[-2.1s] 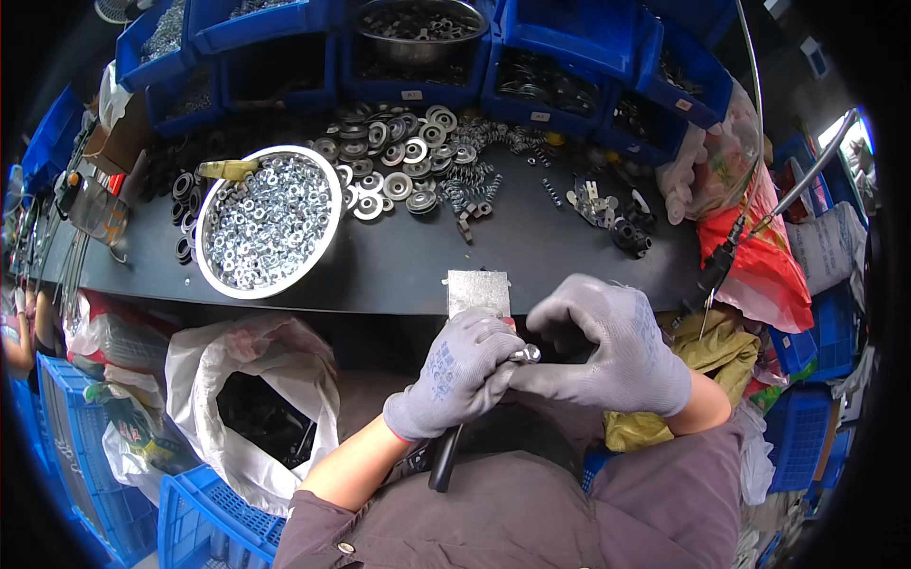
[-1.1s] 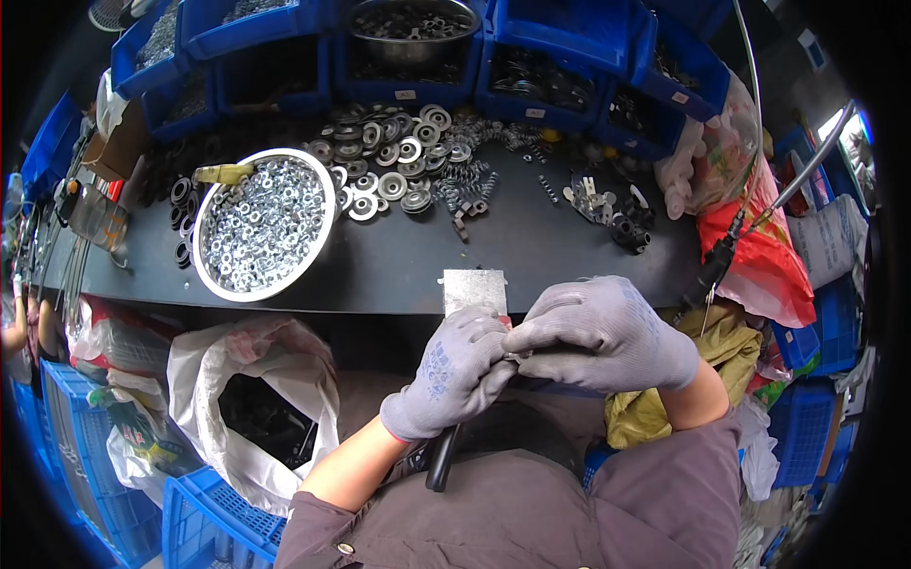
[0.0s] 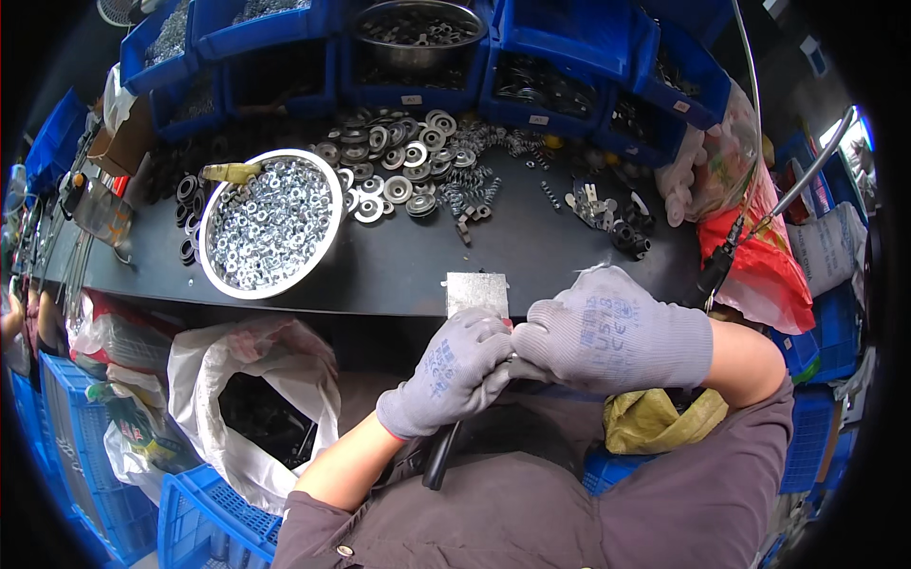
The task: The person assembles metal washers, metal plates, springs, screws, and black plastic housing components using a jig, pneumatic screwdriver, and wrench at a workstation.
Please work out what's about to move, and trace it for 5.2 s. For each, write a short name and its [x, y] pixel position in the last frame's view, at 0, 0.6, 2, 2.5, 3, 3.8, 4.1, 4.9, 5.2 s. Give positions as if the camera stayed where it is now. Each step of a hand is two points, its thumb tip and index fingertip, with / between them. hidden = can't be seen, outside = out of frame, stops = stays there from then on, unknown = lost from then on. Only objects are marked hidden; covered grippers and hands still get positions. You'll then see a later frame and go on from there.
left hand: [513, 371]/[518, 352] [520, 370]/[531, 348] [513, 370]/[527, 346] [514, 374]/[516, 348] [516, 365]/[541, 329] [519, 369]/[535, 345] [514, 367]/[522, 350] [516, 366]/[524, 346] [518, 367]/[536, 335]
right hand: [525, 375]/[535, 347] [530, 380]/[520, 359] [523, 378]/[521, 355] [514, 373]/[521, 339] [531, 381]/[509, 352] [527, 384]/[513, 364] [518, 387]/[522, 352] [528, 369]/[522, 348] [536, 376]/[507, 354]

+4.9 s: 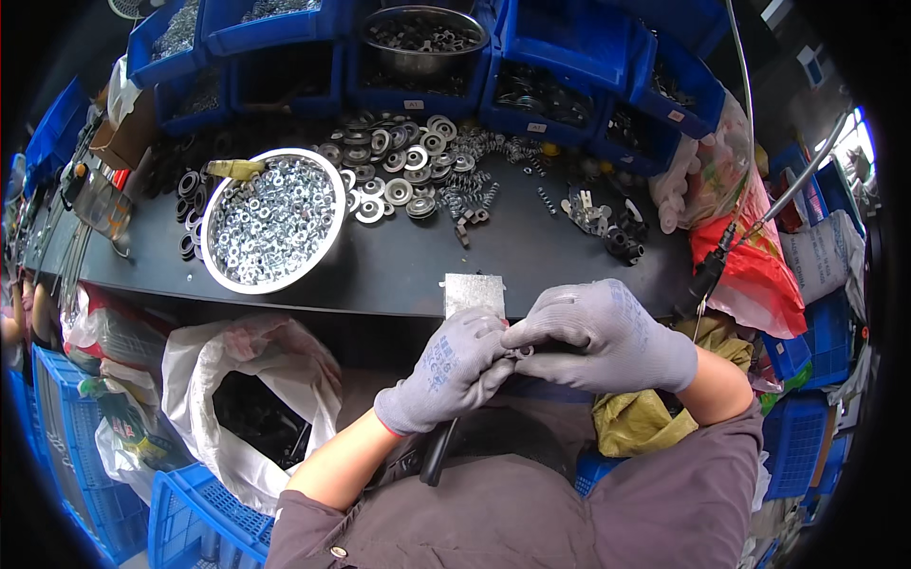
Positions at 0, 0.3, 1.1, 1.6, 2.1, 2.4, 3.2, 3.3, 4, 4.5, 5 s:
small silver nut: [524, 350] [521, 356] [520, 348] [520, 344] [518, 346] [369, 281] hidden hidden hidden hidden [526, 336]
left hand: [513, 365]/[520, 346] [514, 366]/[533, 335] [512, 364]/[526, 340] [508, 365]/[518, 344] [517, 361]/[526, 343] [502, 368]/[511, 335] [388, 284]/[380, 252] [381, 280]/[367, 249] [390, 295]/[384, 279] [396, 304]/[388, 297] [489, 367]/[501, 321]
right hand: [526, 365]/[520, 345] [534, 372]/[505, 350] [532, 368]/[516, 354] [516, 373]/[522, 345] [521, 380]/[513, 341] [521, 299]/[509, 289] [502, 281]/[496, 280] [502, 274]/[495, 271] [386, 261]/[385, 249] [356, 262]/[359, 241] [537, 347]/[526, 330]

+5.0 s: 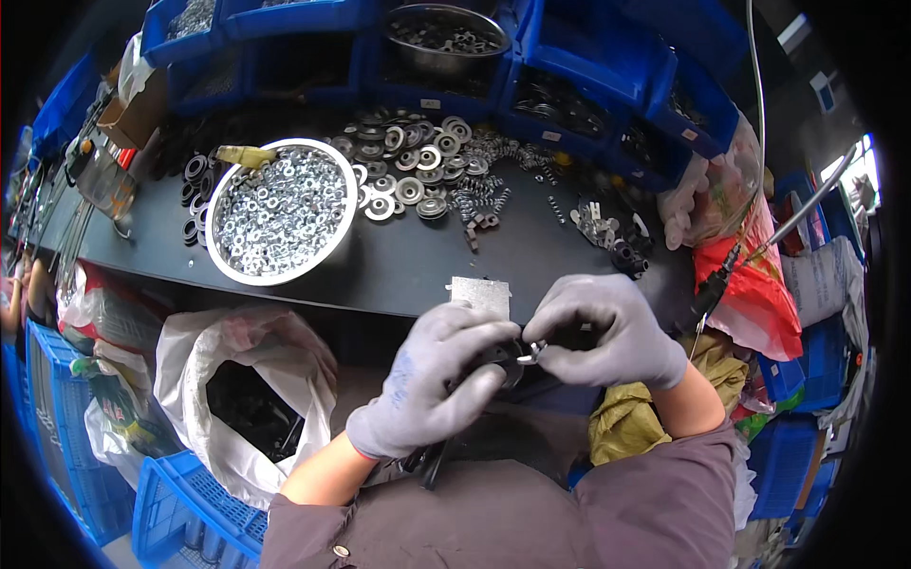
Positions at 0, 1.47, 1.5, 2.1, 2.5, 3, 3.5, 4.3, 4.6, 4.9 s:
small silver nut: [537, 346] [527, 364] [527, 363] [527, 356] [532, 358] [526, 365] [524, 362] [523, 355] [522, 352] [524, 315]
left hand: [494, 373]/[509, 329] [522, 376]/[545, 338] [522, 376]/[545, 337] [518, 373]/[528, 351] [517, 371]/[525, 357] [524, 376]/[534, 359] [517, 374]/[532, 349] [526, 378]/[542, 349] [514, 372]/[525, 350] [525, 362]/[536, 346]
right hand: [544, 357]/[534, 339] [535, 381]/[511, 357] [534, 381]/[511, 357] [525, 375]/[519, 351] [534, 374]/[521, 340] [538, 382]/[515, 361] [520, 380]/[514, 351] [539, 381]/[512, 357] [536, 362]/[514, 337] [530, 274]/[528, 254]

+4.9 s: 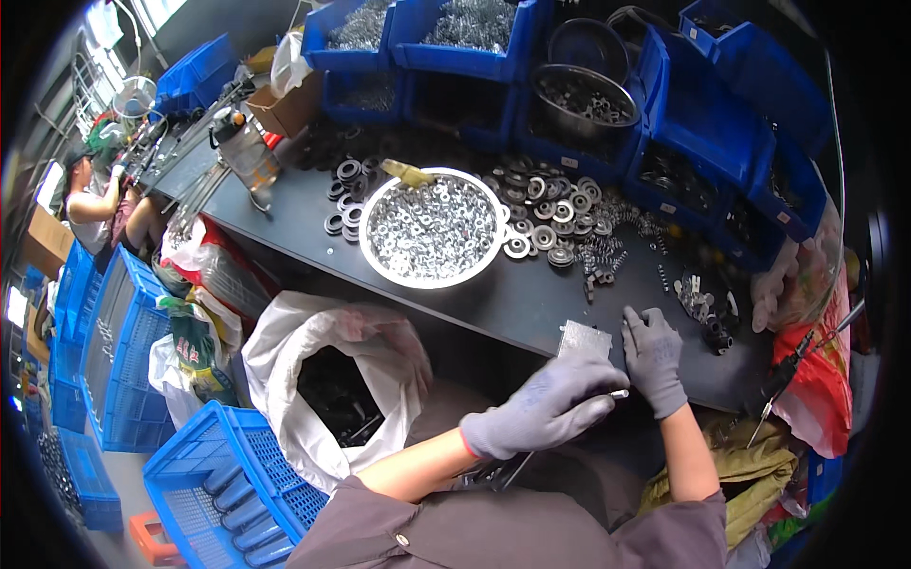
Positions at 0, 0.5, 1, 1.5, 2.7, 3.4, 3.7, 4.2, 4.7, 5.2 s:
small silver nut: [615, 359] [623, 323] stops
small silver nut: [652, 246] [652, 246] [648, 254] [630, 387] hidden [617, 392] stops
left hand: [609, 397]/[621, 385] [441, 250]/[437, 232] [598, 410]/[621, 379] [604, 409]/[621, 389] [598, 408]/[626, 381] [594, 412]/[616, 391] [593, 408]/[622, 382] [594, 406]/[616, 387] [596, 408]/[621, 403] [586, 408]/[614, 400]
right hand: [627, 330]/[628, 311] [641, 289]/[648, 271] [641, 260]/[645, 257] [630, 410]/[627, 394] [619, 410]/[603, 390] [609, 413]/[620, 379] [608, 414]/[612, 382] [605, 422]/[608, 386] [639, 432]/[628, 374] [648, 401]/[638, 393]

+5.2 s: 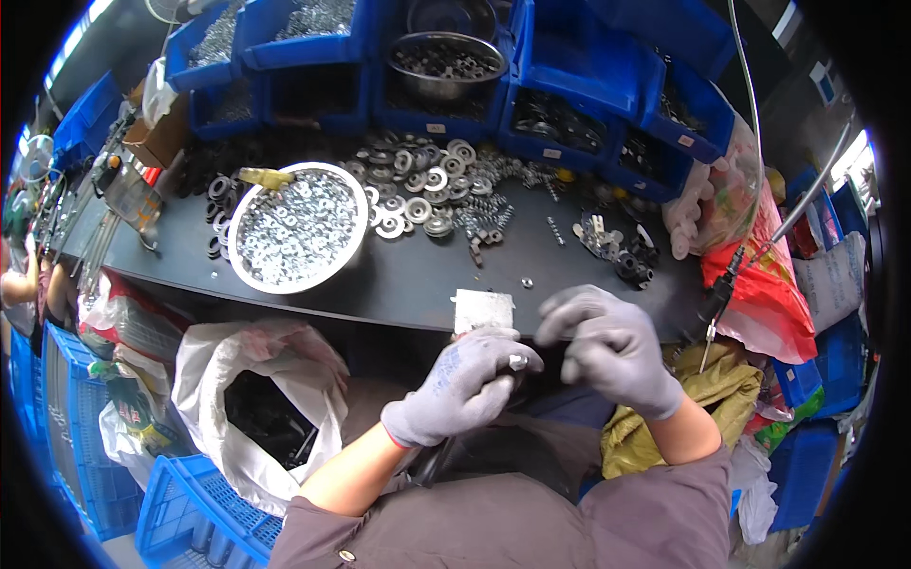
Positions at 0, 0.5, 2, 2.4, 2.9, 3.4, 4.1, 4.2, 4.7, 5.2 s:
round silver metal disc: hidden hidden [429, 209] [437, 257] hidden hidden [464, 326] [474, 340] [521, 357] [522, 359]
round black plastic housing: hidden hidden hidden hidden hidden hidden hidden hidden [708, 408] [693, 419]
left hand: [504, 382]/[532, 367] [517, 379]/[522, 367] [417, 236]/[423, 211] [420, 296]/[421, 276] [386, 267]/[385, 251] [355, 233]/[350, 219] [424, 317]/[434, 306] [433, 327]/[442, 314] [491, 332]/[493, 328] [493, 323]/[499, 320]
right hand: [566, 363]/[554, 356] [588, 306]/[582, 320] [568, 312]/[576, 325] [568, 308]/[574, 318] [543, 310]/[549, 313] [688, 446]/[681, 447] [673, 428]/[681, 421] [677, 424]/[695, 407] [698, 418]/[714, 398] [684, 429]/[699, 409]

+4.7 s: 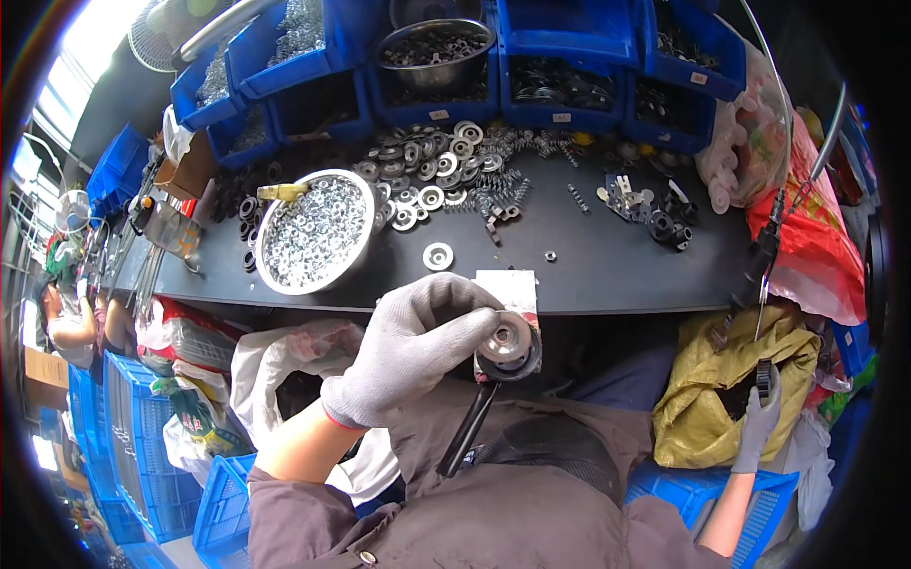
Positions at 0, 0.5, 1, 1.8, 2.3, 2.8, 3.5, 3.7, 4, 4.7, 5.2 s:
round black plastic housing: [766, 380] [751, 392] hidden hidden hidden hidden [739, 409] [739, 399] [767, 372] [622, 265] [581, 240]
left hand: [489, 311]/[496, 306] [498, 302]/[509, 298] [396, 242]/[395, 265] [415, 248]/[408, 271] [415, 250]/[411, 272] [410, 252]/[406, 274] [439, 257]/[436, 265] [434, 261]/[426, 281] [441, 260]/[435, 268] [467, 269]/[455, 279] [426, 280]/[425, 248]
right hand: [756, 391]/[773, 367] [742, 404]/[757, 381] [733, 418]/[758, 410] [760, 379]/[785, 377] [741, 379]/[747, 373] [761, 406]/[780, 402] [740, 419]/[757, 393] [750, 393]/[754, 386] [776, 376]/[778, 363] [644, 245]/[647, 228] [574, 291]/[592, 234]

